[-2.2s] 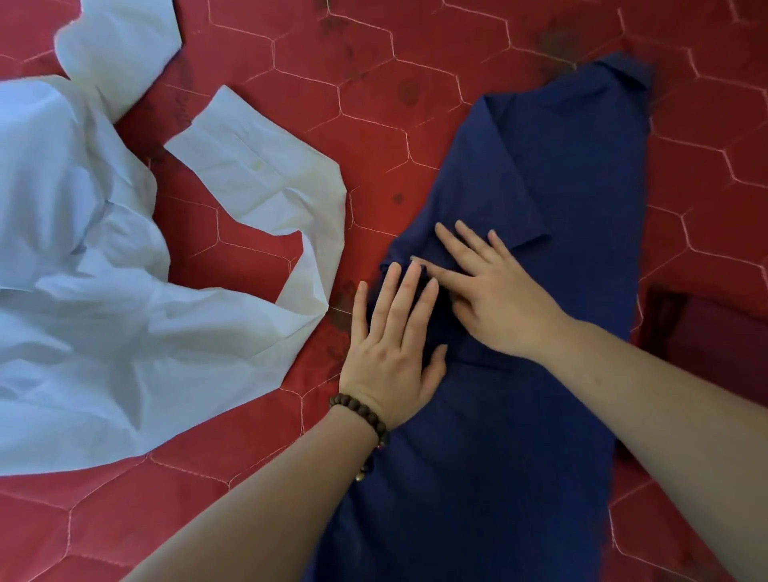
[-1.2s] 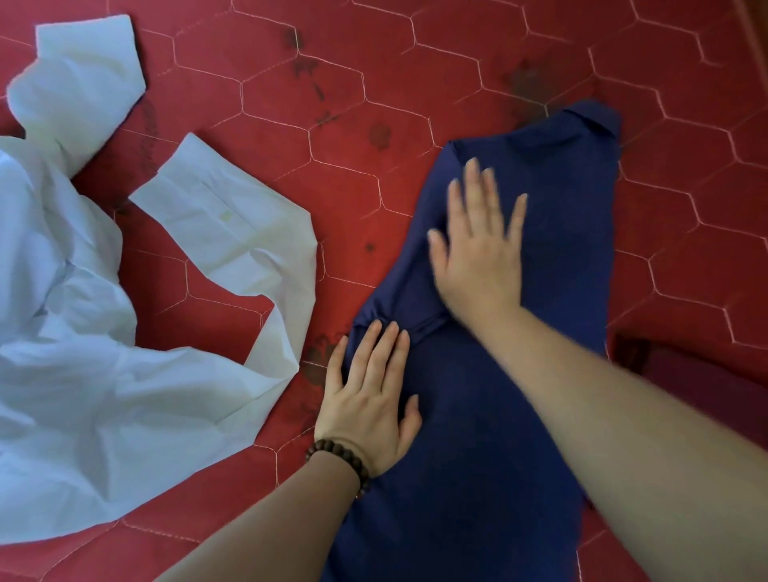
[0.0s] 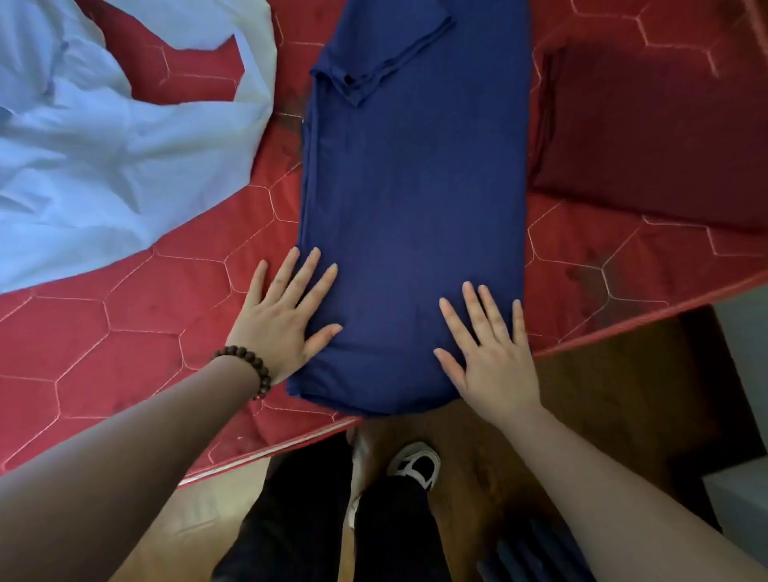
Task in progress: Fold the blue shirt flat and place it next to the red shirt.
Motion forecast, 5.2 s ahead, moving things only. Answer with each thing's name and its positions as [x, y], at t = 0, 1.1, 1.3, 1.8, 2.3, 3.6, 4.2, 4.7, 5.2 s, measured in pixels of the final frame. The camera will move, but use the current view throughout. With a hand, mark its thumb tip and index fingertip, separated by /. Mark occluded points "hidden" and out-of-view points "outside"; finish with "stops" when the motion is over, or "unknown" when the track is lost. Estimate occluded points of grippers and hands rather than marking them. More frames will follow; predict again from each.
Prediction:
navy blue polo shirt: [414, 168] [425, 167] [423, 125] [406, 175] [399, 119] [400, 75] [404, 100] [402, 83] [400, 75]
left hand: [336, 323]/[330, 270] [319, 266]/[336, 280] [320, 228]/[325, 233] [303, 291]/[310, 297] [259, 97]/[274, 118] outside [370, 47]/[347, 1] [366, 165]/[352, 117] [364, 169]/[351, 137]
right hand: [439, 348]/[446, 300] [481, 294]/[478, 317] [492, 208]/[475, 231] [475, 293]/[475, 288] [511, 141]/[504, 131] outside outside [443, 155]/[454, 115] [454, 191]/[474, 155]

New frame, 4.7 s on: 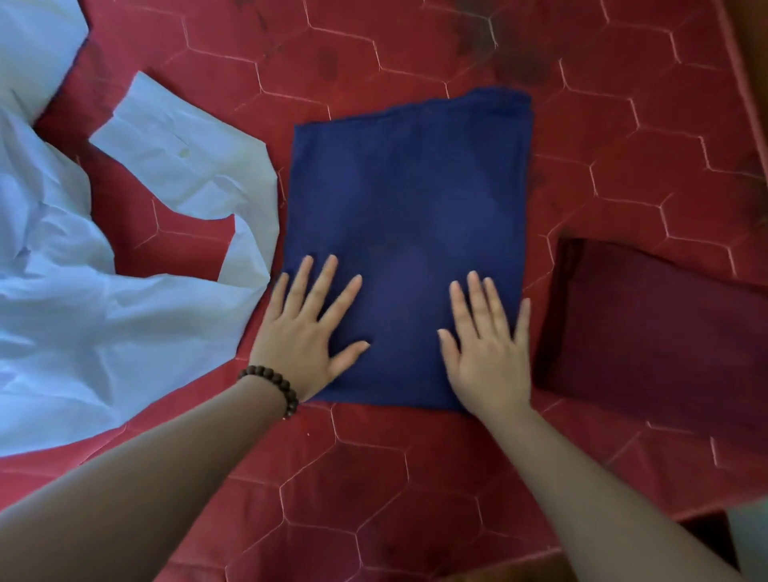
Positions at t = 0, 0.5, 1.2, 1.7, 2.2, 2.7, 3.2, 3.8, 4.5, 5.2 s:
navy blue polo shirt: [408, 252] [406, 254] [387, 272] [431, 193] [466, 121] [410, 260] [389, 289] [427, 272] [416, 281] [423, 268]
left hand: [363, 340]/[353, 281] [360, 360]/[349, 309] [450, 240]/[458, 229] [405, 106]/[408, 74] [377, 164]/[399, 128] [300, 294]/[313, 269] [306, 274]/[278, 235] [332, 200]/[341, 143] [385, 207]/[367, 155] [390, 355]/[387, 302]
right hand: [445, 331]/[460, 287] [452, 378]/[478, 337] [468, 284]/[486, 299] [537, 129]/[576, 143] [533, 232]/[552, 205] [370, 390]/[382, 376] [429, 228]/[461, 165] [475, 224]/[508, 179] [426, 207]/[449, 166] [446, 338]/[468, 294]

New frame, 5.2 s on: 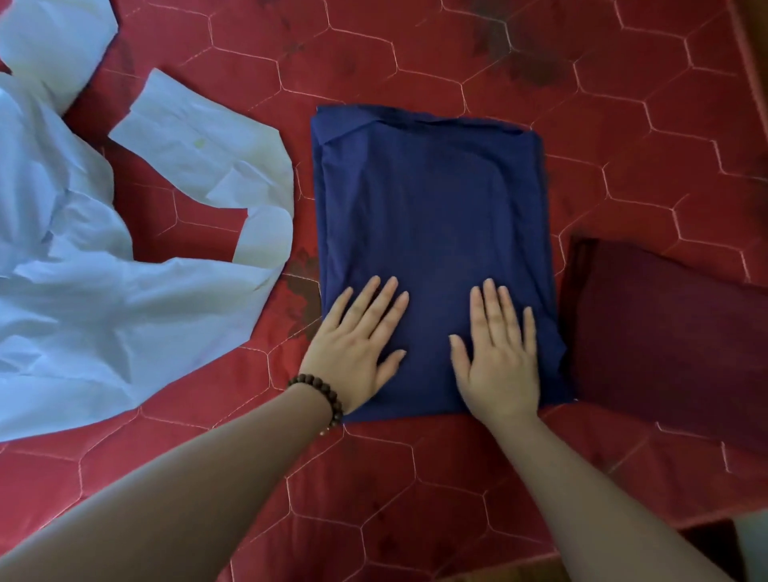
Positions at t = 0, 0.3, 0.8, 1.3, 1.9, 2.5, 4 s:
navy blue polo shirt: [434, 264] [429, 267] [419, 290] [415, 297] [427, 298] [436, 298] [420, 312]
left hand: [400, 350]/[398, 298] [336, 311]/[368, 277] [338, 326]/[354, 290] [289, 338]/[340, 309] [328, 266]/[316, 284] [325, 239]/[315, 267] [364, 279]/[349, 232]
right hand: [456, 335]/[479, 291] [500, 294]/[511, 254] [461, 340]/[485, 297] [518, 381]/[460, 356] [544, 314]/[503, 314] [517, 343]/[505, 343] [490, 332]/[528, 297]

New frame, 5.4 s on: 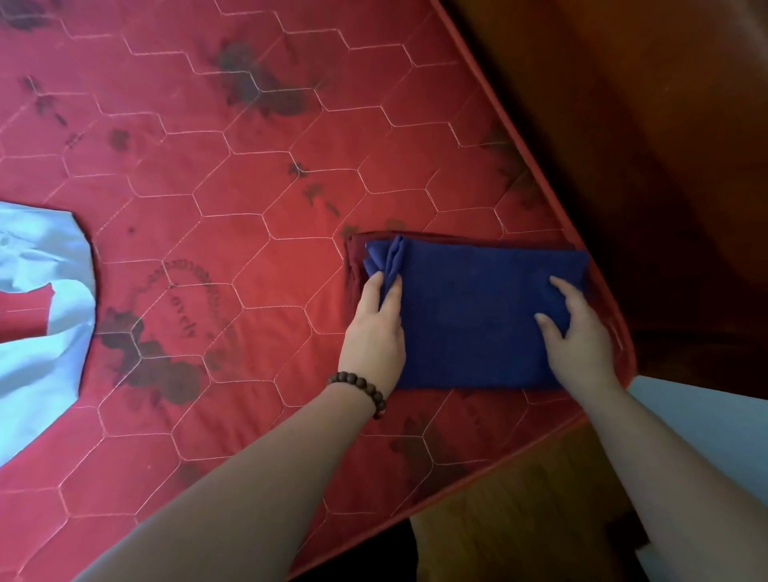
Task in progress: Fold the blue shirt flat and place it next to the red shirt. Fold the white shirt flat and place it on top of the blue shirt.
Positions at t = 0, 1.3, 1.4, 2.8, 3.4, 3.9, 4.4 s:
navy blue polo shirt: [480, 316] [443, 311] [443, 315] [529, 266] stops
white long-sleeved shirt: [42, 348] [42, 348] [42, 348] [42, 348] [49, 339] [17, 362] outside
left hand: [390, 315]/[394, 273] [430, 310]/[422, 260] [431, 312]/[422, 262] outside outside outside unknown
right hand: [538, 312]/[551, 276] [475, 300]/[496, 258] [488, 297]/[517, 256] [59, 435]/[63, 382] outside outside unknown

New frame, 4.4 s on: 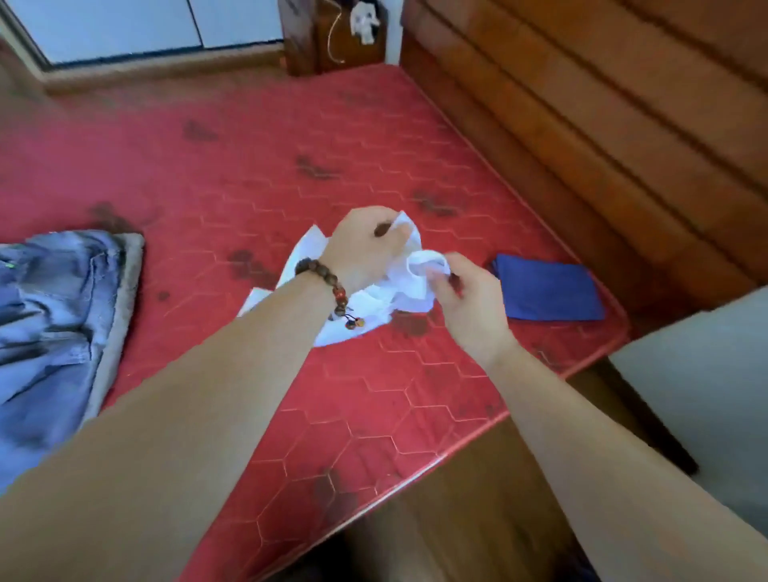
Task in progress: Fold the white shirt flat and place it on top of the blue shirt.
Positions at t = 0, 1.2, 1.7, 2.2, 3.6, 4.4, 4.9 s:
white long-sleeved shirt: [366, 294] outside outside outside outside outside outside

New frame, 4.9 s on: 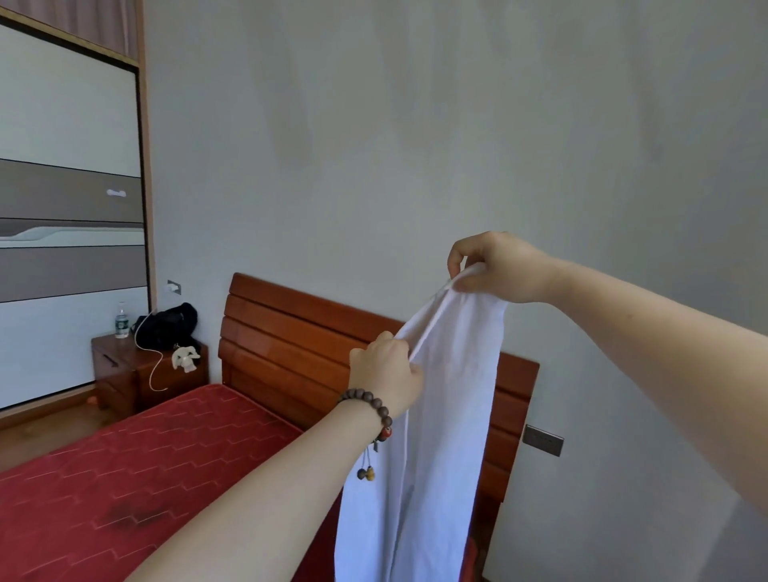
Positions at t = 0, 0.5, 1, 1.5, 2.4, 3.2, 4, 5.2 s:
white long-sleeved shirt: [426, 444] [405, 452] [421, 456] [428, 453] [429, 427] [330, 444] outside outside
left hand: [408, 358]/[402, 369] [399, 338]/[375, 354] [389, 367]/[351, 378] [387, 403]/[358, 418] [280, 437]/[274, 447] [121, 426]/[121, 408] outside outside
right hand: [458, 281]/[454, 281] [504, 306]/[502, 311] [471, 311]/[491, 301] [466, 262]/[449, 262] [528, 259]/[520, 262] [467, 322]/[450, 313] [402, 424]/[432, 442] [245, 554]/[242, 540]

